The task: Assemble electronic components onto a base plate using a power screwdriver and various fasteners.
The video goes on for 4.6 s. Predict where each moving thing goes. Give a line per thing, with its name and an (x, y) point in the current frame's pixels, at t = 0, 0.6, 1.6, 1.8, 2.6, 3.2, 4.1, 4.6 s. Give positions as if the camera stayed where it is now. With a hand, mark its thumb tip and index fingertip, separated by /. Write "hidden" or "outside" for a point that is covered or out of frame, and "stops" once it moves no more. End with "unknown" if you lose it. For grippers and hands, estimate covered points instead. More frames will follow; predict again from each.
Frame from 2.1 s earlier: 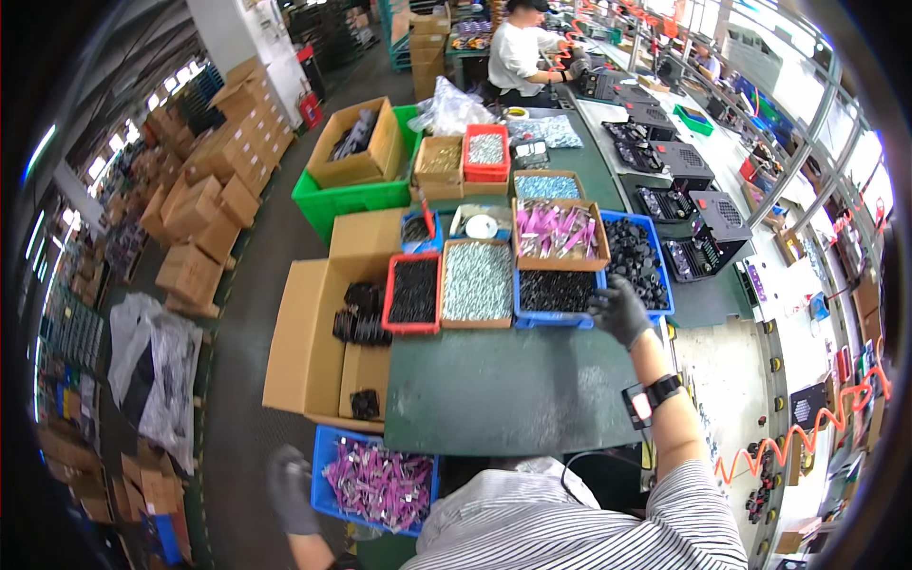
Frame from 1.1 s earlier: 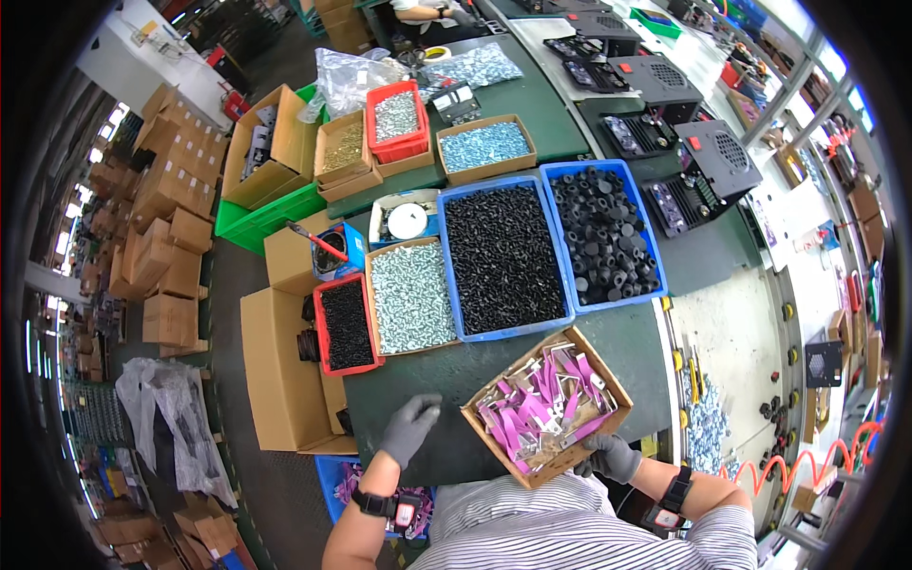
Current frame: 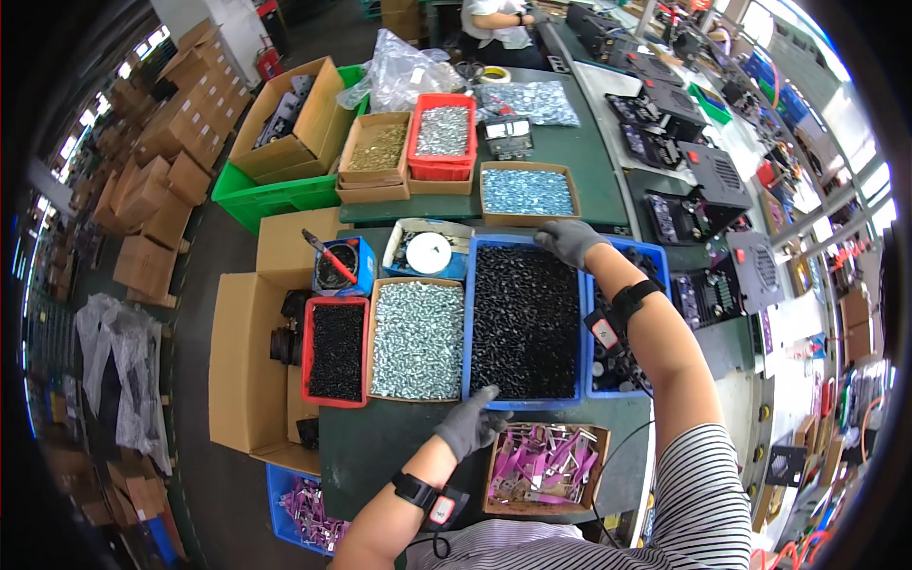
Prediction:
left hand: (491, 389)/(499, 398) (499, 409)/(499, 424) (498, 401)/(499, 420) (501, 403)/(500, 418) (508, 398)/(505, 415) (449, 444)/(450, 432) (445, 385)/(444, 385) (449, 386)/(442, 379)
right hand: (538, 241)/(547, 235) (528, 238)/(539, 238) (526, 239)/(539, 237) (529, 238)/(540, 238) (533, 244)/(539, 237) (455, 326)/(454, 322) (535, 332)/(542, 320) (628, 428)/(624, 419)

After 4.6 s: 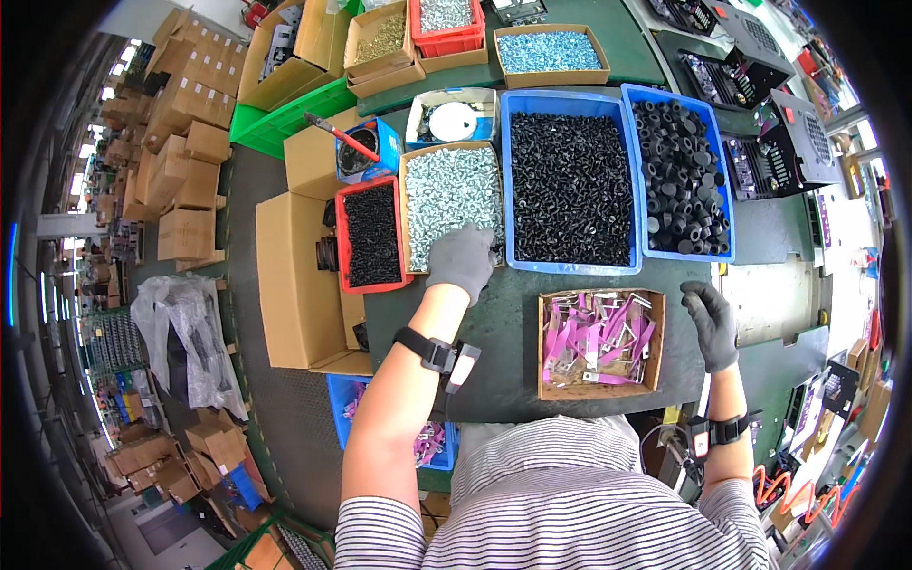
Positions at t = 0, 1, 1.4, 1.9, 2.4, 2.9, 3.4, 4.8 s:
cardboard box of purple metal strips: (600, 343) (600, 343) (600, 343) (600, 343) (597, 343) (583, 351) (563, 345) (554, 354)
blue bin of small black fasteners: (570, 184) (570, 184) (570, 184) (570, 184) (570, 184) (570, 184) (570, 184) (597, 186)
blue bin of black round caps: (678, 175) (678, 175) (678, 175) (678, 175) (678, 175) (678, 175) (680, 179) (707, 179)
left hand: (491, 254)/(483, 248) (492, 249)/(489, 244) (485, 230)/(477, 229) (496, 286)/(480, 280) (499, 300)/(493, 288) (530, 303)/(523, 278) (511, 341)/(497, 312) (569, 271)/(553, 258)
right hand: (689, 298)/(684, 288) (669, 338)/(665, 339) (672, 333)/(666, 335) (673, 333)/(666, 333) (645, 354)/(657, 329) (628, 360)/(636, 339) (670, 237)/(665, 242) (662, 232)/(663, 218)

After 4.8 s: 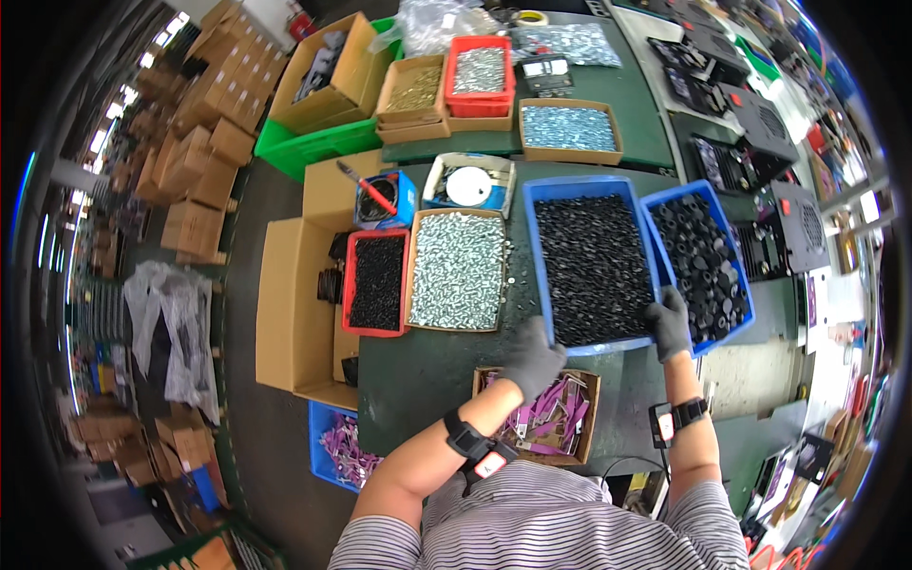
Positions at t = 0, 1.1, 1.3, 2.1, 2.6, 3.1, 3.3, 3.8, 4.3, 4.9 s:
left hand: (555, 343)/(542, 328) (403, 378)/(401, 356) stops
right hand: (648, 313)/(650, 299) (528, 331)/(537, 290) (527, 302)/(546, 259) (524, 302)/(520, 265) (508, 328)/(510, 298) (507, 334)/(509, 314) (503, 335)/(509, 316) (486, 284)/(491, 260) (528, 294)/(531, 287) (521, 246)/(520, 234)

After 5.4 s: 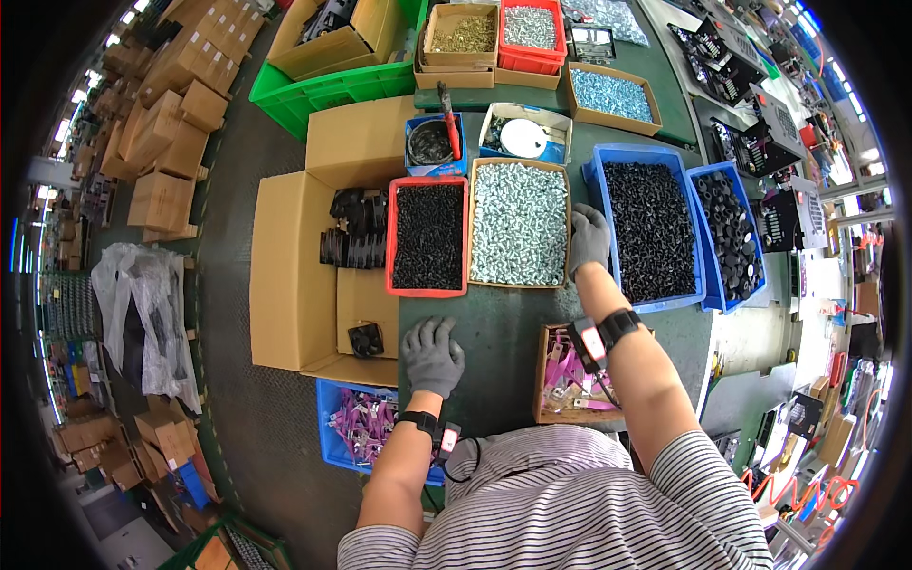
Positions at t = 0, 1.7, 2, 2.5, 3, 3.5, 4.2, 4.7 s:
blue bin of small black fasteners: (648, 228) (632, 233) (632, 234) (623, 232) (631, 230) (606, 217) (614, 215) (614, 215)
left hand: (454, 344)/(450, 319) (520, 172)/(504, 164) (510, 179)/(494, 158) (580, 212)/(575, 199) (604, 226)/(580, 197) (570, 212)/(549, 187) (501, 254)/(496, 235) (469, 372)/(466, 361)
right hand: (572, 212)/(570, 207) (687, 290)/(674, 302) (685, 288)/(670, 304) (670, 297)/(659, 307) (667, 298)/(661, 308) (649, 286)/(644, 294) (675, 262)/(675, 249) (682, 279)/(682, 260)

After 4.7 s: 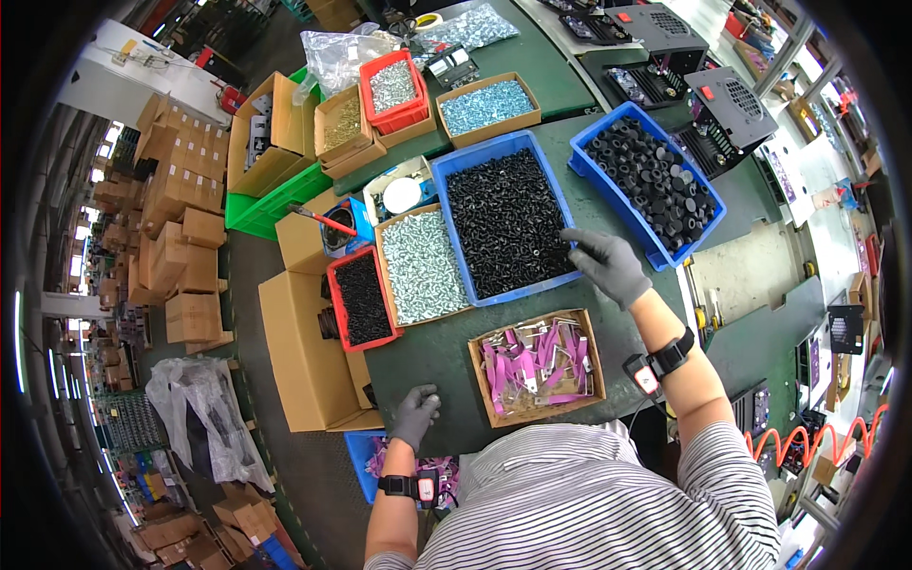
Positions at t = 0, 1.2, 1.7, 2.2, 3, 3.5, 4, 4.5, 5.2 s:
blue bin of black round caps: (648, 182) (612, 182) stops
left hand: (434, 399)/(433, 390) (410, 398)/(412, 403) (405, 395)/(409, 399) (404, 390)/(403, 404) (403, 389)/(401, 405) (413, 391)/(414, 403) (419, 397)/(422, 408) (413, 391)/(415, 400) (410, 388)/(412, 401)
right hand: (585, 255)/(578, 235) (612, 245)/(621, 239) (608, 246)/(616, 243) (610, 244)/(621, 237) (609, 246)/(619, 243) (609, 245)/(616, 245) (608, 266)/(605, 276) stops

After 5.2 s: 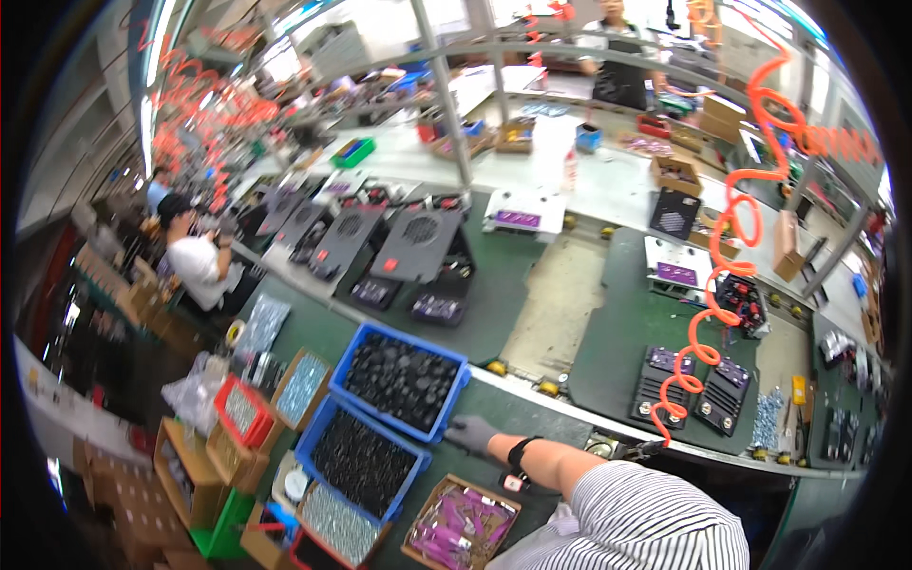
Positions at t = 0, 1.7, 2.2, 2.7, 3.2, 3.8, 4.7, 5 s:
right hand: (446, 434)/(454, 437) (446, 435)/(455, 438) (446, 436)/(457, 437) (446, 436)/(455, 437) (446, 435)/(456, 436) (495, 455)/(501, 456) (619, 479)/(610, 466) (574, 537)/(567, 523)

